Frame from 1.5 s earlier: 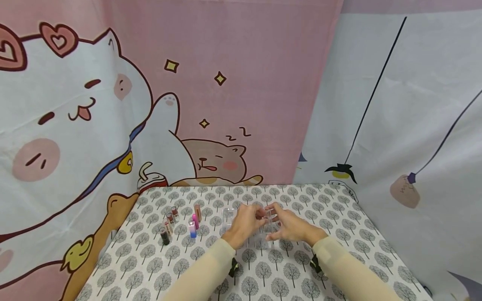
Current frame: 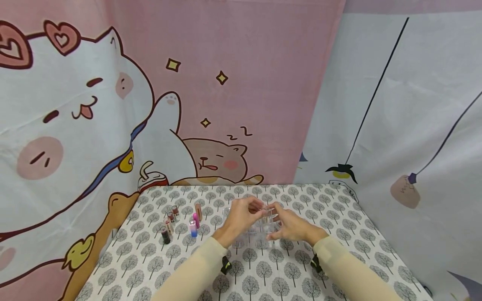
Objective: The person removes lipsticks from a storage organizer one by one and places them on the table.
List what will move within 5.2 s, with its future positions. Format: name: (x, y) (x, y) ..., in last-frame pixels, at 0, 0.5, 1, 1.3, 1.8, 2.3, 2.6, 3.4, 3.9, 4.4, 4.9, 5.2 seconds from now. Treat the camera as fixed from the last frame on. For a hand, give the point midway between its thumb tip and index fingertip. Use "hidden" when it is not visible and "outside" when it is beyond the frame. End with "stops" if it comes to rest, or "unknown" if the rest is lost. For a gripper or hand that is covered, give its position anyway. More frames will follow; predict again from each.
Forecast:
slim pale pink lipstick tube: (264, 217) (256, 217) (250, 217) (246, 218) (240, 221) (231, 222) (227, 223) (213, 227) (202, 232) (194, 237) stops
left hand: (270, 209) (263, 208) (256, 210) (252, 212) (247, 214) (237, 215) (233, 216) (218, 221) (207, 228) (200, 235) (196, 237) (196, 237)

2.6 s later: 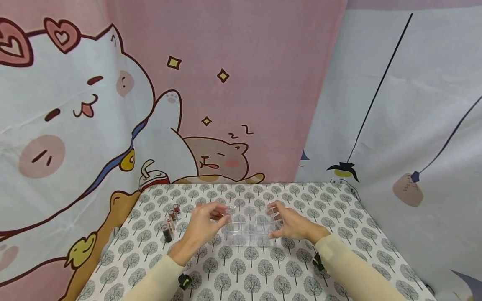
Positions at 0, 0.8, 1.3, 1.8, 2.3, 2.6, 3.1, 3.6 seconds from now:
slim pale pink lipstick tube: (228, 222) (215, 226) (203, 231) (196, 236) stops
left hand: (234, 214) (220, 220) (208, 227) (201, 233) (198, 235) (197, 235) (197, 234) (197, 222)

